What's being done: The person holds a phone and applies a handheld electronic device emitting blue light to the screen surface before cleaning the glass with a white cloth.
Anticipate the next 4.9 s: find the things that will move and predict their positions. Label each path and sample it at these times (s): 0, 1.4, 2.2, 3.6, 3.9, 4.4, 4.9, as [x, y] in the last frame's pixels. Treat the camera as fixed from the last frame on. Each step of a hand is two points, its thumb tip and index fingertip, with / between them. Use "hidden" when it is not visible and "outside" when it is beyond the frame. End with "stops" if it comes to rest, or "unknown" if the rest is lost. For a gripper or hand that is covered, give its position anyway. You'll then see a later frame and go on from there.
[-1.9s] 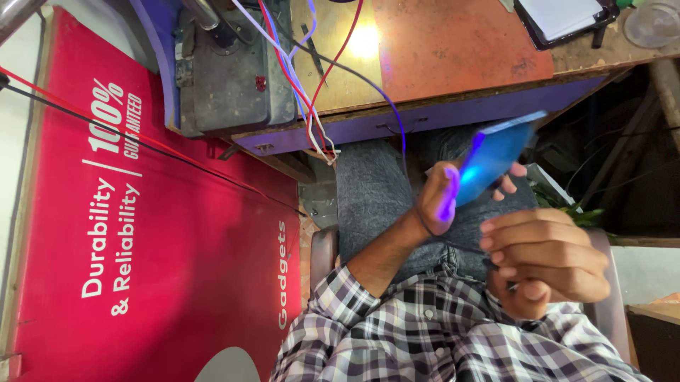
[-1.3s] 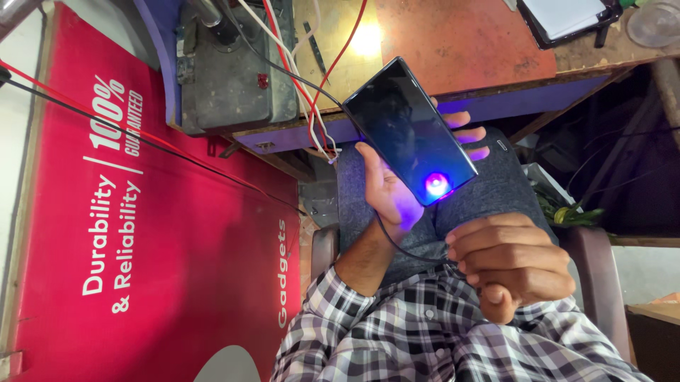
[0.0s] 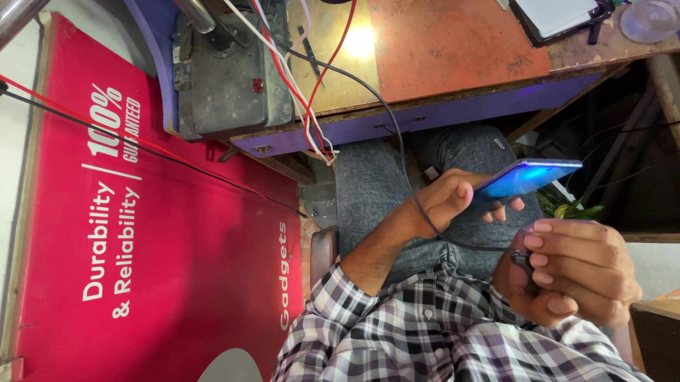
blue-edged smartphone: [524, 179] [407, 134] [472, 160] [487, 171] [482, 167] [469, 158] [458, 144]
corded black and silver UV lamp: [525, 265] hidden [513, 264] [531, 238] [531, 211] [540, 184] [494, 190]
left hand: [458, 187]/[514, 203] [352, 150]/[442, 125] [407, 165]/[496, 178] [425, 155]/[502, 179] [431, 153]/[490, 180] [430, 153]/[492, 174] [407, 152]/[461, 147]
right hand: [561, 293]/[550, 272] [498, 288]/[487, 277] [557, 294]/[533, 275] [525, 249]/[557, 245] [495, 217]/[561, 212] [501, 221]/[584, 189] [464, 228]/[524, 187]

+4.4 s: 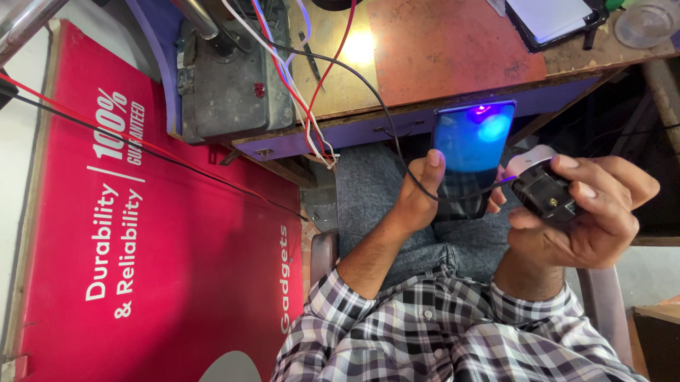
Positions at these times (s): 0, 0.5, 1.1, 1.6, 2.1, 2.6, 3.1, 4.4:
blue-edged smartphone: [469, 159] [459, 145] [398, 130] [398, 132] [424, 142] [435, 144] [414, 133] [434, 140]
corded black and silver UV lamp: [539, 185] [492, 190] [462, 211] [486, 191] [516, 185] [498, 199] [472, 214] [505, 198]
left hand: [430, 153]/[492, 175] [408, 153]/[462, 149] [347, 144]/[433, 116] [345, 153]/[427, 114] [366, 153]/[460, 137] [381, 163]/[472, 145] [361, 149]/[449, 122] [374, 153]/[468, 141]
right hand: [500, 221]/[582, 189] [463, 227]/[523, 187] [431, 233]/[474, 193] [458, 198]/[503, 174] [477, 211]/[556, 188] [463, 229]/[535, 203] [450, 231]/[489, 207] [483, 214]/[547, 208]

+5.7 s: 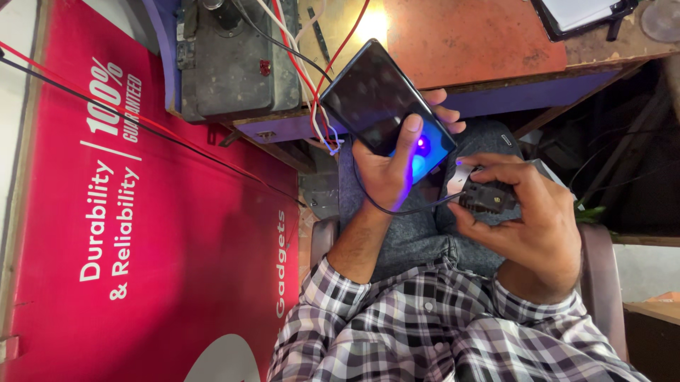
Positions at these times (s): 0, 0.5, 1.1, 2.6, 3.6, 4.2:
blue-edged smartphone: [387, 110] [388, 112] [398, 114] [405, 113] [410, 109] [403, 109]
corded black and silver UV lamp: [481, 191] [484, 187] [489, 189] [495, 196] [493, 206] [500, 205]
left hand: [414, 117]/[428, 101] [392, 124]/[425, 102] [388, 133]/[438, 109] [389, 136]/[441, 102] [427, 152]/[421, 81] [432, 131]/[425, 86]
right hand: [451, 205]/[485, 171] [451, 198]/[484, 159] [455, 196]/[491, 158] [455, 197]/[500, 166] [452, 209]/[496, 177] [458, 206]/[502, 183]

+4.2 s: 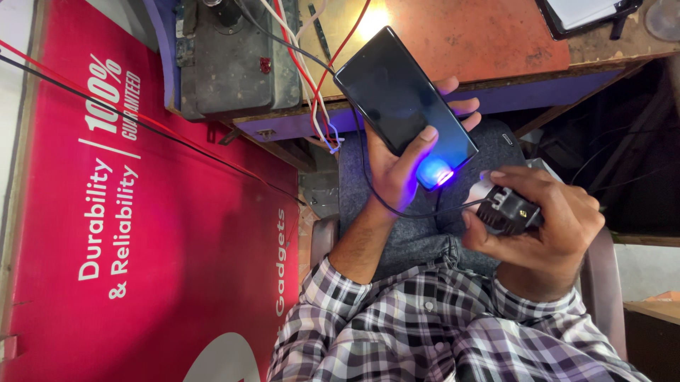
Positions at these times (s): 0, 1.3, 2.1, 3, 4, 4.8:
blue-edged smartphone: [405, 107] [441, 114] [420, 114] [409, 109] [407, 127] [408, 138]
corded black and silver UV lamp: [503, 205] [515, 188] [527, 226] [523, 228] [524, 244] [508, 249]
left hand: [434, 130]/[428, 84] [413, 147]/[456, 90] [398, 108]/[416, 96] [440, 129]/[404, 86] [448, 144]/[394, 98] [425, 144]/[402, 115]
right hand: [460, 206]/[505, 182] [471, 192]/[530, 157] [482, 217]/[545, 192] [475, 222]/[541, 198] [479, 243]/[552, 221] [460, 264]/[524, 219]

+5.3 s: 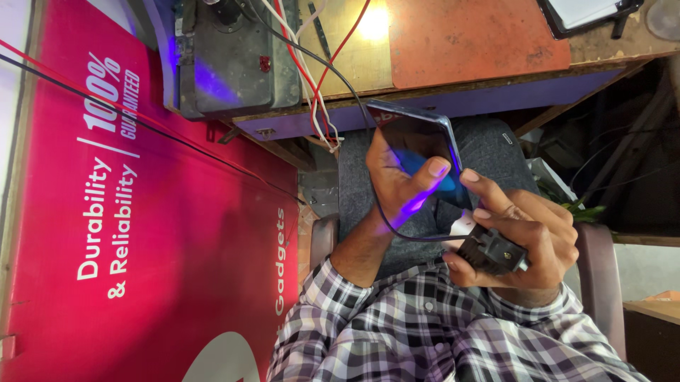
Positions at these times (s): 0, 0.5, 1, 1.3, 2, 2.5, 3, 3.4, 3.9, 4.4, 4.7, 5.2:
blue-edged smartphone: [423, 149] [430, 151] [441, 157] [447, 158] [449, 159] [438, 149] [429, 142] [430, 134] [453, 151] [463, 149] [465, 154] [472, 150]
corded black and silver UV lamp: [488, 246] [498, 246] [508, 243] [509, 240] [512, 236] [507, 231] [505, 227] [541, 231] [561, 227] [564, 237] [564, 244] [546, 241]
left hand: [443, 161]/[421, 128] [453, 164]/[431, 130] [463, 168]/[440, 132] [468, 168]/[445, 131] [462, 163]/[443, 126] [451, 154]/[434, 123] [440, 144]/[425, 116] [430, 139]/[434, 112] [436, 160]/[465, 99] [423, 174]/[473, 119] [419, 180]/[477, 123] [422, 173]/[486, 121]
right hand: [439, 249]/[493, 213] [450, 255]/[506, 212] [460, 241]/[522, 207] [460, 240]/[531, 209] [469, 233]/[521, 204] [467, 233]/[516, 198] [466, 226]/[512, 195] [499, 231]/[609, 223] [521, 224]/[596, 193] [523, 241]/[590, 201] [535, 244]/[592, 209] [502, 251]/[601, 231]

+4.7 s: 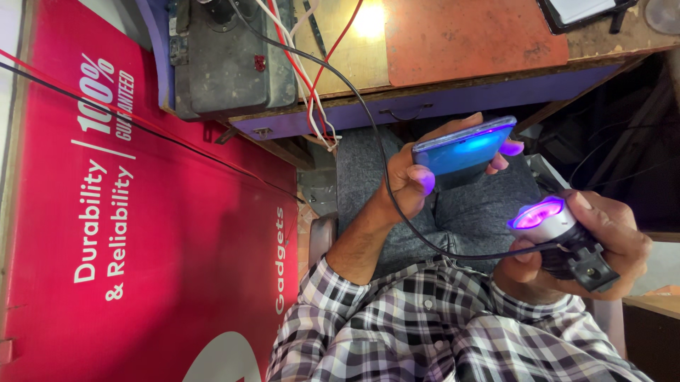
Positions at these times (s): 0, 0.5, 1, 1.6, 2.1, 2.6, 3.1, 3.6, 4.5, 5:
blue-edged smartphone: [462, 152] [469, 148] [449, 132] [381, 120] [374, 124] [414, 132] [458, 134] [401, 121] [462, 143] [428, 132]
corded black and silver UV lamp: [563, 242] [545, 239] [513, 236] [490, 238] [522, 224] [541, 227] [516, 233] [487, 224] [558, 227] [497, 235]
left hand: [416, 179]/[474, 121] [419, 171]/[483, 119] [408, 158]/[459, 90] [322, 159]/[393, 87] [305, 160]/[375, 89] [357, 151]/[428, 88] [419, 160]/[468, 93] [345, 141]/[400, 74] [418, 160]/[475, 101] [377, 137]/[456, 103]
right hand: [533, 242]/[591, 206] [501, 249]/[600, 228] [464, 247]/[556, 222] [447, 230]/[488, 206] [482, 215]/[532, 190] [488, 230]/[594, 216] [467, 239]/[557, 213] [450, 213]/[489, 203] [513, 221]/[611, 224] [458, 227]/[493, 200]

